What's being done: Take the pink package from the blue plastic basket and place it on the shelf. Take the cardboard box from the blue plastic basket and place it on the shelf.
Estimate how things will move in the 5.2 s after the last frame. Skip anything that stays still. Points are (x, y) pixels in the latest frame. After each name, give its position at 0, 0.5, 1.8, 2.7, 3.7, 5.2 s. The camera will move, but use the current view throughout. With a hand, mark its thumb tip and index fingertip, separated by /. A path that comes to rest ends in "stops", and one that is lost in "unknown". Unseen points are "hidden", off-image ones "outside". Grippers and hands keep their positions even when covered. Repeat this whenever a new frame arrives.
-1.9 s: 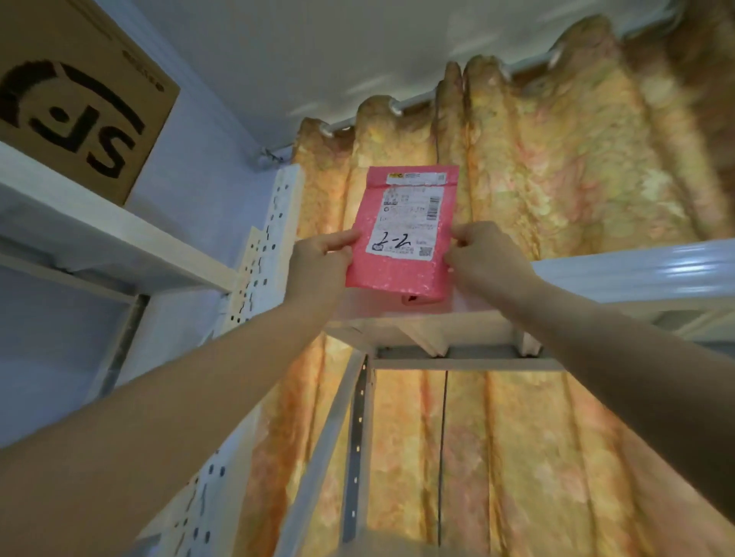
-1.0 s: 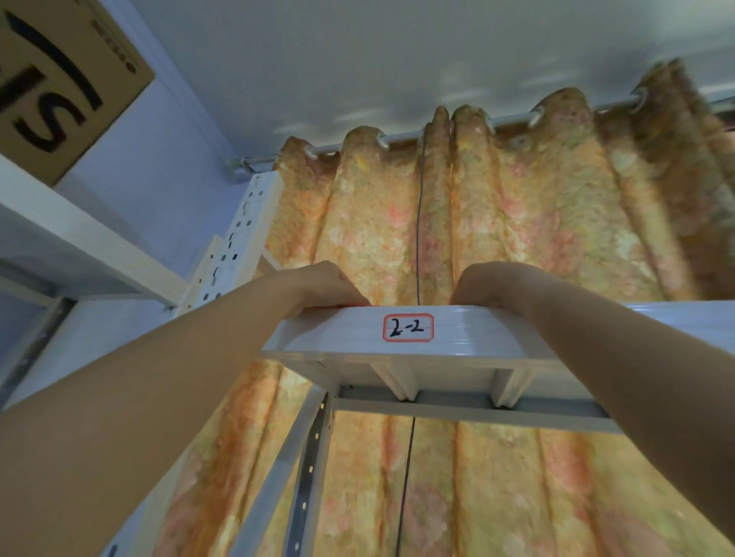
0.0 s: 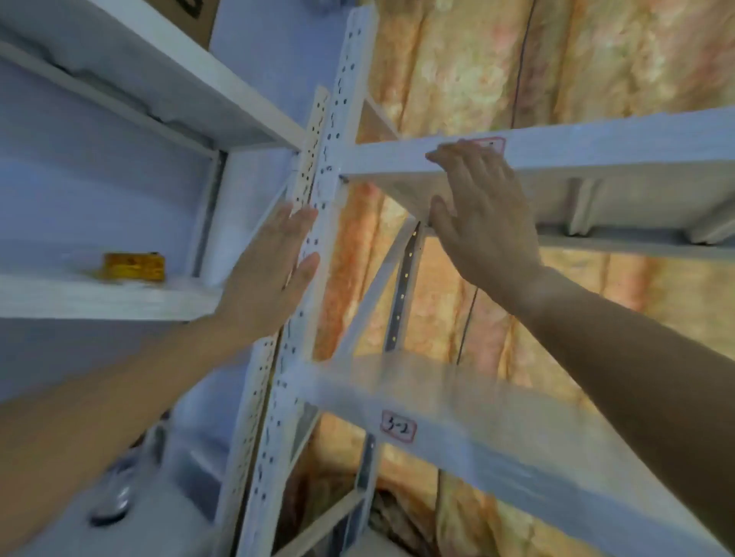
left hand: (315, 253)/(311, 206) outside outside outside outside unknown
right hand: (443, 194)/(438, 159) outside outside outside outside unknown

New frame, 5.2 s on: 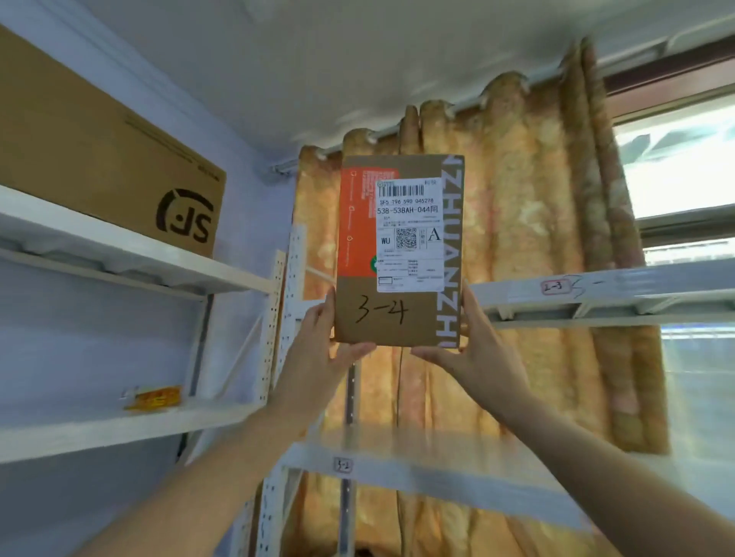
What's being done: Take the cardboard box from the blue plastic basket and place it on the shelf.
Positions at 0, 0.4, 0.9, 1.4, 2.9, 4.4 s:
cardboard box with orange patch, marked 3-4: (401, 250) (650, 194) outside outside outside outside
left hand: (378, 340)/(352, 286) (640, 309)/(596, 234) outside outside outside outside
right hand: (408, 351)/(452, 270) (692, 312)/(730, 199) outside outside outside outside

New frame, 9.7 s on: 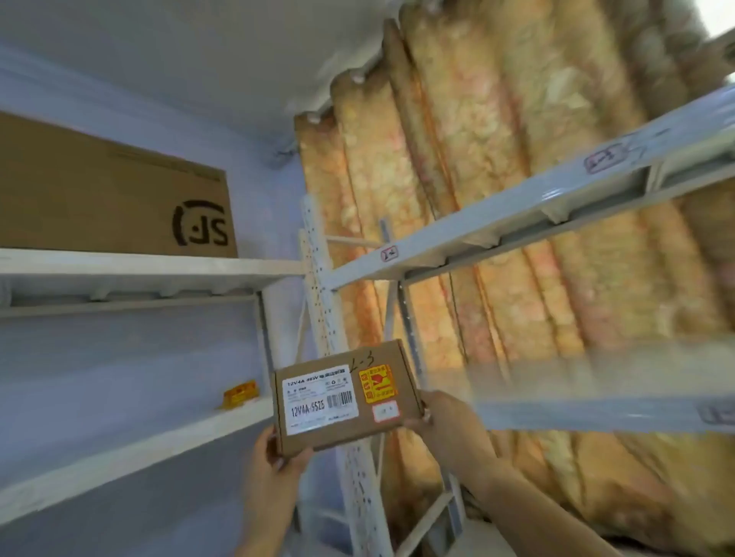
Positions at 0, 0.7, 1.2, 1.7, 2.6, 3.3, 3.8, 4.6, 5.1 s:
cardboard box with yellow sticker, marked 2-3: (346, 396) (634, 286) (685, 216) (623, 86) (600, 104) (609, 105) (618, 111) hidden hidden
left hand: (311, 458)/(289, 423) (592, 338)/(562, 310) (632, 273)/(600, 239) (561, 156)/(526, 134) (543, 160)/(532, 147) (560, 169)/(522, 150) (539, 198)/(524, 178) outside outside
right hand: (401, 416)/(400, 408) outside/(725, 299) outside (729, 100)/(714, 88) (680, 88)/(672, 100) (702, 101)/(708, 65) (661, 147)/(641, 120) outside outside

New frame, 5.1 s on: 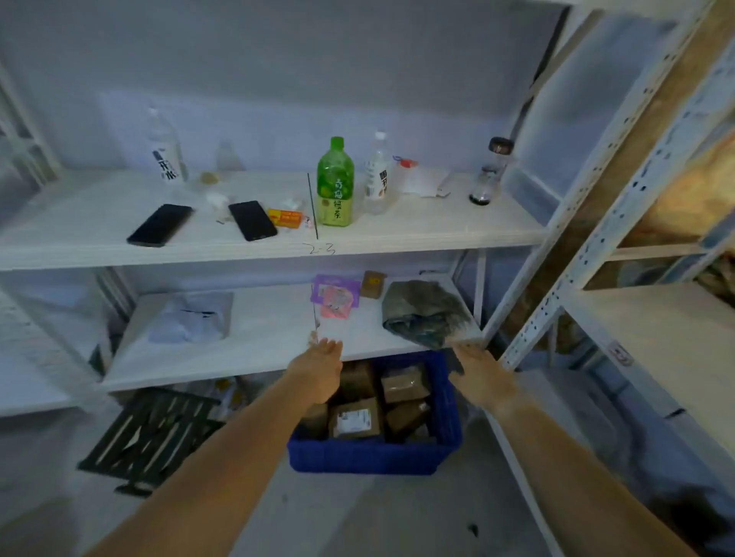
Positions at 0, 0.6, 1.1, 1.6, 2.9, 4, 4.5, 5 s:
cardboard box with white label, marked 2-4: (355, 419) (355, 419) (355, 419) (357, 423) (401, 344) hidden hidden hidden
left hand: (341, 361)/(341, 337) (353, 421)/(346, 410) (346, 420)/(345, 409) (337, 434)/(329, 436) (389, 375)/(382, 359) unknown
right hand: (449, 367)/(451, 342) (403, 413)/(404, 401) (370, 413)/(372, 406) (372, 423)/(372, 425) (403, 381)/(416, 355) unknown

